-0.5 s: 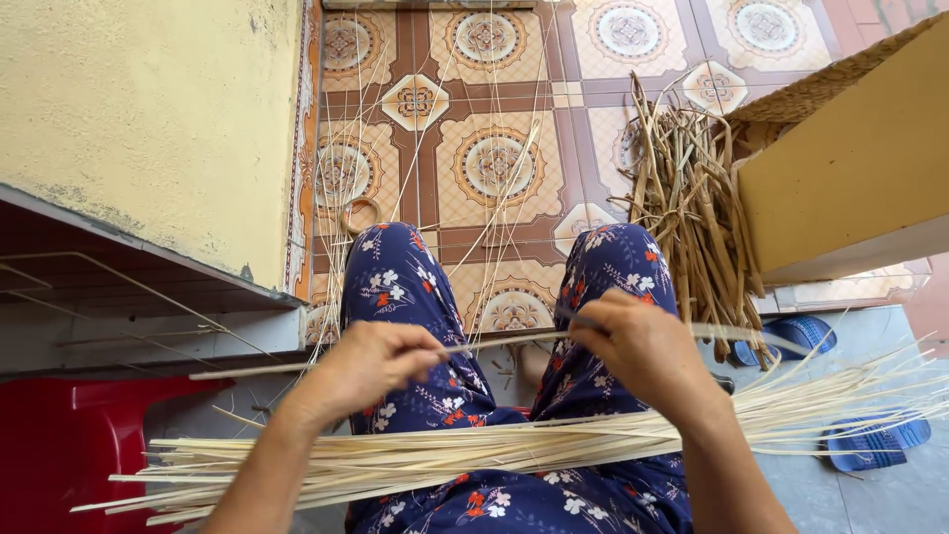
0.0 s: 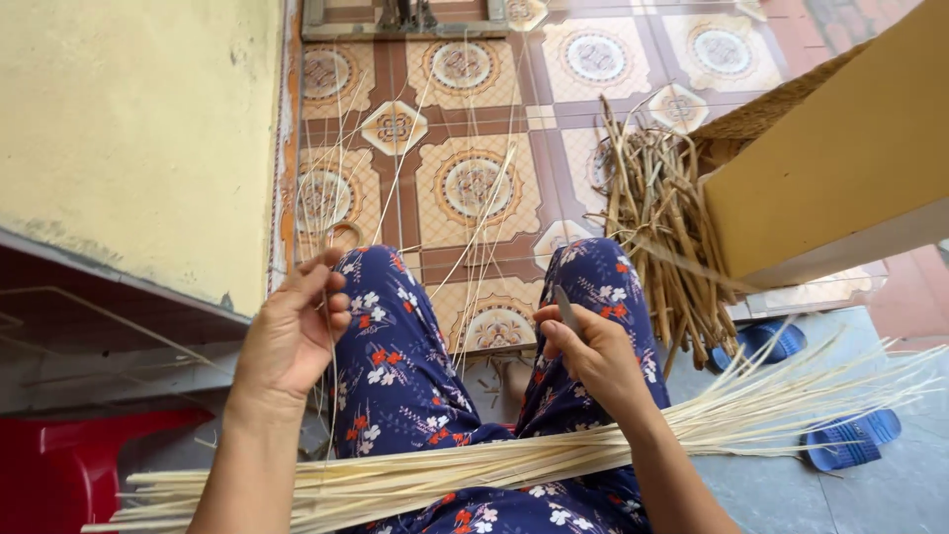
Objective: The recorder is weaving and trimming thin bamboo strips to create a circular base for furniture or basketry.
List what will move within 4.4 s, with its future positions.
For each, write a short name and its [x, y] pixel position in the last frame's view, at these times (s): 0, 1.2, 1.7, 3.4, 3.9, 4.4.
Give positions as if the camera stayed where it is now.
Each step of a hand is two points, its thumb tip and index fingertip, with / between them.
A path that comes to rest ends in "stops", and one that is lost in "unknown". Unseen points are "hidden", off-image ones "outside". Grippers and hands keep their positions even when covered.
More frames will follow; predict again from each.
black-handled knife: [568, 316] [525, 355] [565, 331] [596, 287] [593, 288] [596, 281]
thin pale bamboo strip: [329, 304] [492, 292] [552, 283] [533, 339] [552, 345] hidden
left hand: [314, 268]/[329, 256] [483, 230]/[480, 223] [506, 368]/[512, 367] [232, 461]/[241, 454] unknown
right hand: [549, 323]/[539, 317] [513, 363]/[506, 358] [537, 298]/[536, 313] [604, 219]/[596, 211] [591, 221]/[591, 220] [609, 211]/[592, 205]

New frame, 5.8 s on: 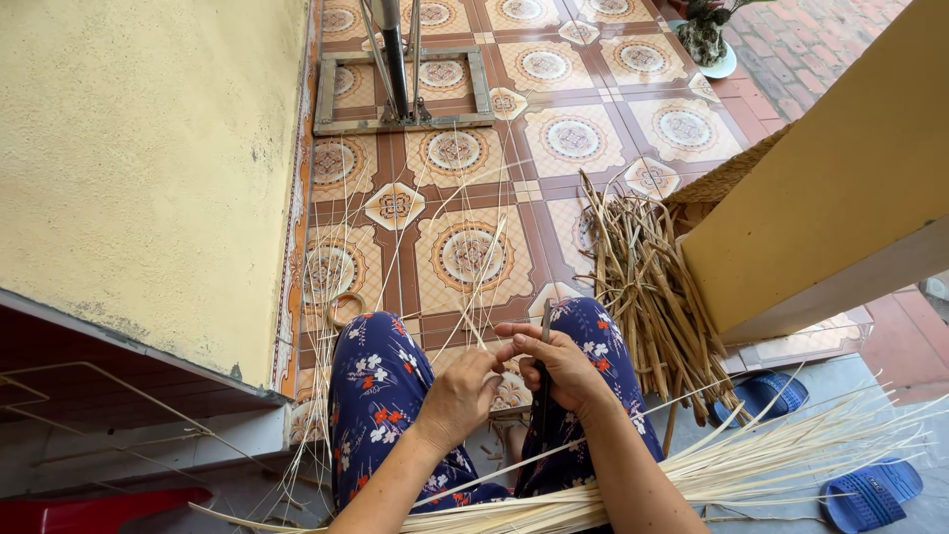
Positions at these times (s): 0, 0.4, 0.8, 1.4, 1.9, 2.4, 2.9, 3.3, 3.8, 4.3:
black-handled knife: [544, 363] [544, 365] [564, 348] [493, 430] [623, 334] [519, 389] [544, 392] [562, 405] [518, 427] [519, 428]
thin pale bamboo strip: [477, 335] [519, 409] [555, 402] [493, 247] [596, 307] [417, 283] [452, 297] [429, 333] [425, 350] [427, 351]
left hand: [500, 379]/[503, 360] [507, 413]/[504, 397] [503, 434]/[511, 442] [490, 246]/[509, 240] [490, 405]/[502, 401] [449, 314]/[476, 309] [490, 377]/[502, 354] [487, 373]/[488, 356] [490, 381]/[487, 358] [492, 383]/[490, 358]
right hand: [519, 336]/[501, 327] [518, 336]/[500, 326] [545, 317]/[528, 305] [456, 405]/[440, 388] [618, 286]/[612, 290] [492, 385]/[490, 399] [511, 384]/[520, 403] [570, 348]/[535, 327] [503, 381]/[487, 359] [502, 382]/[487, 362]

